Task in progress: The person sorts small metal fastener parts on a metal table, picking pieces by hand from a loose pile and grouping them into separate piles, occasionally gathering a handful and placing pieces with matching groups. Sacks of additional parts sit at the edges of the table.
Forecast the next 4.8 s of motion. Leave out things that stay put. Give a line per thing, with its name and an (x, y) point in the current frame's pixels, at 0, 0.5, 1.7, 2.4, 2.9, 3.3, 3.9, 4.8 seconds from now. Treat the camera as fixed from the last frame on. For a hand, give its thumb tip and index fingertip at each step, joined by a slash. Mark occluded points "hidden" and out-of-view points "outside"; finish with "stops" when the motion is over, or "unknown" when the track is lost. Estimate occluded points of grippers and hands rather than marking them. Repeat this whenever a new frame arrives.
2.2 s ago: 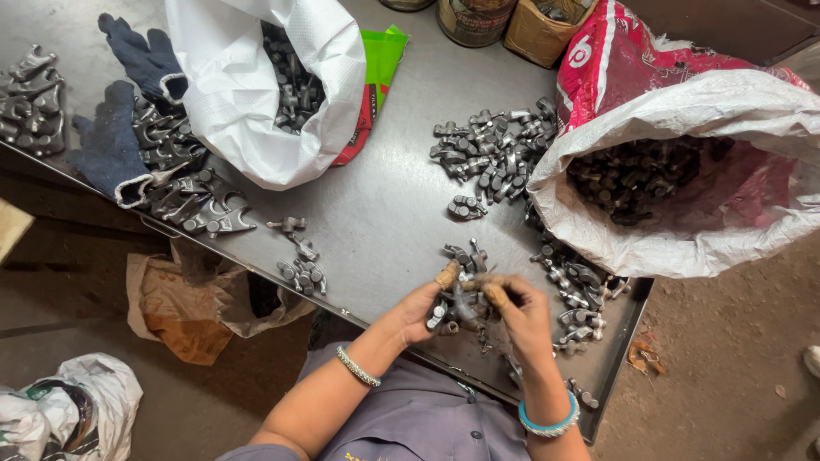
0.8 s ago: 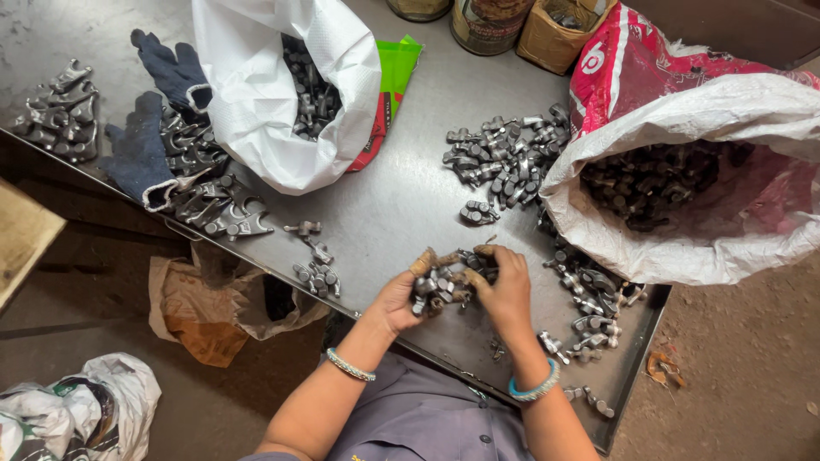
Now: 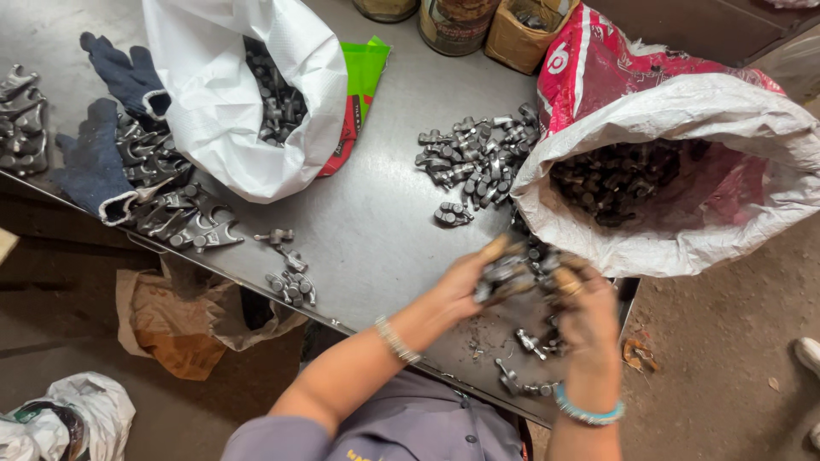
handful of small metal parts: hidden hidden (428, 251) (428, 284) (428, 308) (411, 296) (430, 315) (406, 280)
left hand: (499, 235)/(522, 249) (481, 225)/(498, 207) (428, 223)/(438, 232) (447, 186)/(448, 148) (441, 270)/(452, 282) (414, 262)/(426, 278) (458, 320)/(456, 303) (415, 257)/(427, 254)
right hand: (560, 274)/(565, 260) (494, 276)/(501, 254) (470, 284)/(458, 263) (492, 317)/(502, 294) (510, 302)/(485, 299) (446, 288)/(458, 270) (496, 307)/(498, 289) (449, 257)/(446, 228)

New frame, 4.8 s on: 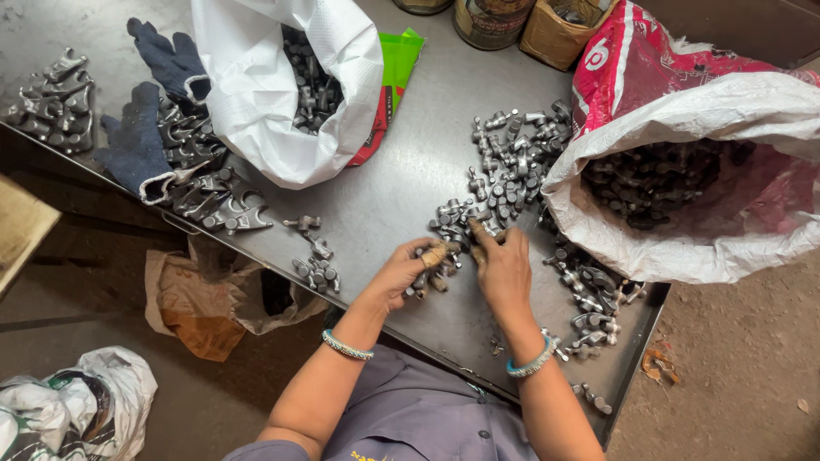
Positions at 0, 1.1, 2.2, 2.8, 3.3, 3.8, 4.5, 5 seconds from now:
handful of small metal parts: (430, 271) (446, 301) (448, 299) (408, 265) (568, 271) hidden hidden hidden
left hand: (442, 249)/(453, 247) (444, 258)/(466, 283) (445, 260)/(468, 274) (396, 229)/(418, 243) (581, 231)/(584, 256) (483, 207)/(496, 177) (478, 286)/(496, 238) (473, 292)/(475, 293)
right hand: (475, 251)/(473, 222) (488, 294)/(486, 274) (485, 297)/(481, 279) (465, 286)/(475, 271) (633, 268)/(638, 251) (498, 245)/(507, 227) (511, 308)/(521, 289) (505, 307)/(503, 299)

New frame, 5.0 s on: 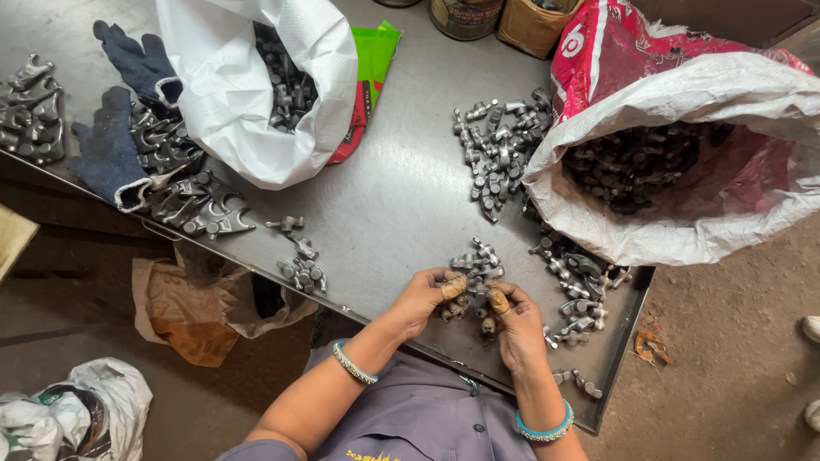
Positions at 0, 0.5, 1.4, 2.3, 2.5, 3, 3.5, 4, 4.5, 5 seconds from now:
handful of small metal parts: (452, 300) (445, 285) hidden (451, 290) (441, 283) (412, 243) (434, 257) (426, 270) (431, 287) (433, 275)
left hand: (462, 284)/(465, 285) (452, 257)/(458, 271) (467, 265)/(451, 228) (464, 273)/(466, 275) (448, 250)/(458, 258) (397, 218)/(415, 223) (425, 231)/(445, 234) (430, 239)/(440, 246) (452, 273)/(460, 258) (427, 235)/(457, 249)
right hand: (495, 297)/(493, 289) (485, 278)/(490, 258) (513, 293)/(536, 276) (501, 294)/(487, 284) (502, 292)/(511, 278) (493, 286)/(503, 271) (514, 278)/(505, 268) (478, 246)/(483, 230) (527, 279)/(520, 275) (471, 269)/(483, 257)

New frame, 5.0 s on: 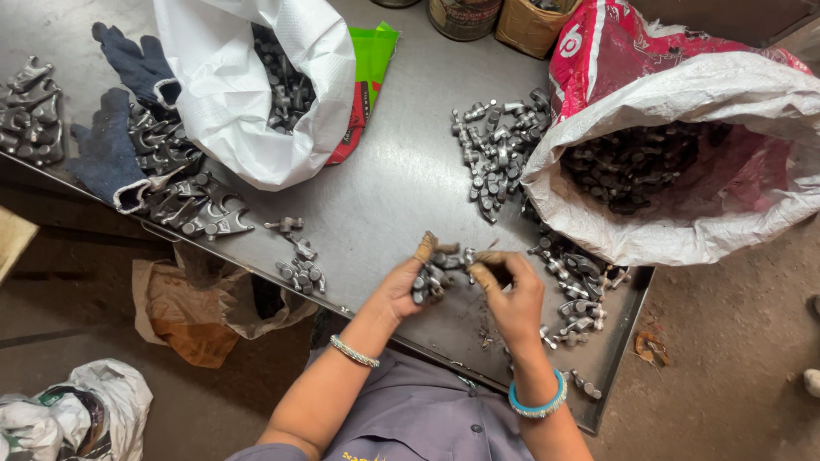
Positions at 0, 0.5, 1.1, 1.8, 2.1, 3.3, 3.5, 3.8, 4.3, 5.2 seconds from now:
handful of small metal parts: (432, 275) (413, 259) (551, 242) hidden hidden hidden hidden hidden hidden hidden
handful of small metal parts: hidden hidden hidden hidden hidden (446, 292) (438, 281) (427, 274) (442, 256) (443, 284)
left hand: (426, 235)/(456, 249) (405, 224)/(427, 233) (541, 197)/(558, 209) (507, 155)/(507, 115) (509, 173)/(511, 149) (452, 272)/(455, 275) (442, 255)/(448, 266) (447, 283)/(429, 268) (458, 265)/(438, 251) (449, 267)/(457, 264)
right hand: (470, 269)/(482, 257) (483, 263)/(490, 253) (600, 247)/(605, 239) (472, 216)/(489, 182) (472, 230)/(479, 209) (485, 291)/(489, 282) (490, 282)/(492, 262) (493, 272)/(489, 255) (496, 302)/(521, 290) (479, 282)/(498, 265)

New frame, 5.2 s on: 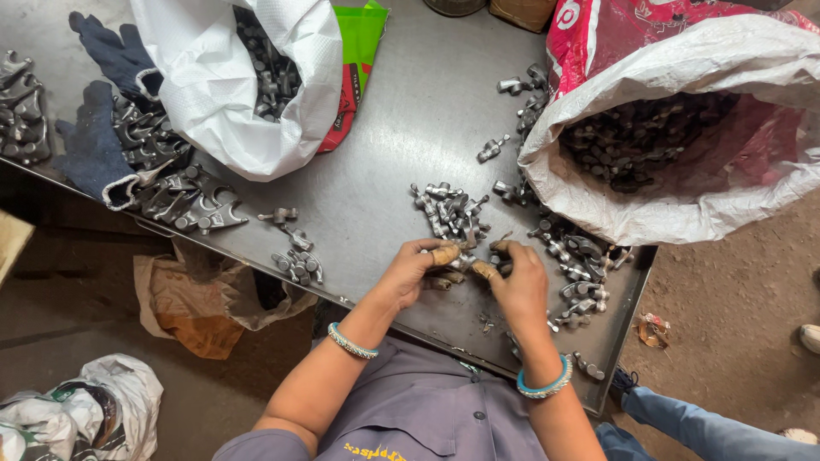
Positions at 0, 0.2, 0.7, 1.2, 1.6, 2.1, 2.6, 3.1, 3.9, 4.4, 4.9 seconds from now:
handful of small metal parts: (445, 269) (437, 273) (453, 283) (436, 265) (412, 252) (452, 271) (431, 260) (440, 269) (600, 156) hidden hidden
left hand: (451, 251)/(458, 248) (447, 263)/(454, 255) (464, 266)/(470, 260) (431, 232)/(449, 243) (408, 227)/(425, 227) (455, 246)/(468, 242) (427, 223)/(450, 229) (442, 237)/(459, 245) (587, 120)/(613, 135) (488, 241)/(491, 222) (463, 266)/(467, 257)
right hand: (481, 265)/(500, 248) (483, 267)/(496, 254) (535, 294)/(539, 274) (470, 246)/(485, 230) (472, 245)/(494, 230) (524, 276)/(518, 262) (462, 280)/(497, 259) (516, 271)/(500, 266) (482, 261)/(496, 237) (494, 265)/(499, 255) (506, 269)/(496, 265)

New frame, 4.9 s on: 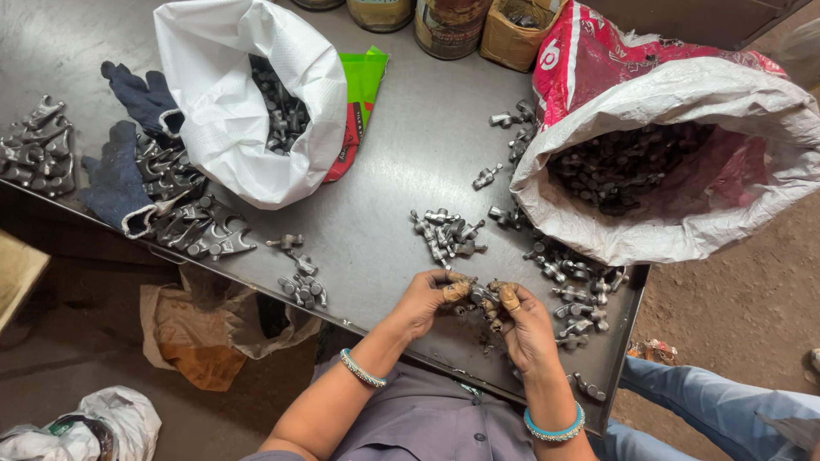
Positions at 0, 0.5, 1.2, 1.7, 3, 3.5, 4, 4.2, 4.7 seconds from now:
small metal rocker part: (480, 295) (465, 290) (250, 128) hidden hidden hidden hidden hidden hidden
handful of small metal parts: hidden hidden hidden (457, 291) (442, 264) (424, 269) (446, 290) (455, 302) (424, 273)
left hand: (463, 290)/(467, 281) (458, 297)/(460, 267) (264, 146)/(218, 124) (459, 273)/(460, 271) (461, 269)/(448, 249) (425, 239)/(436, 250) (453, 264)/(461, 267) (461, 267)/(472, 277) (432, 259)/(437, 243)
right hand: (505, 291)/(495, 288) (485, 299)/(487, 284) (479, 267)/(489, 260) (499, 284)/(496, 275) (518, 292)/(519, 279) (473, 238)/(477, 215) (521, 285)/(513, 272) (517, 290)/(519, 272) (487, 292)/(493, 270)

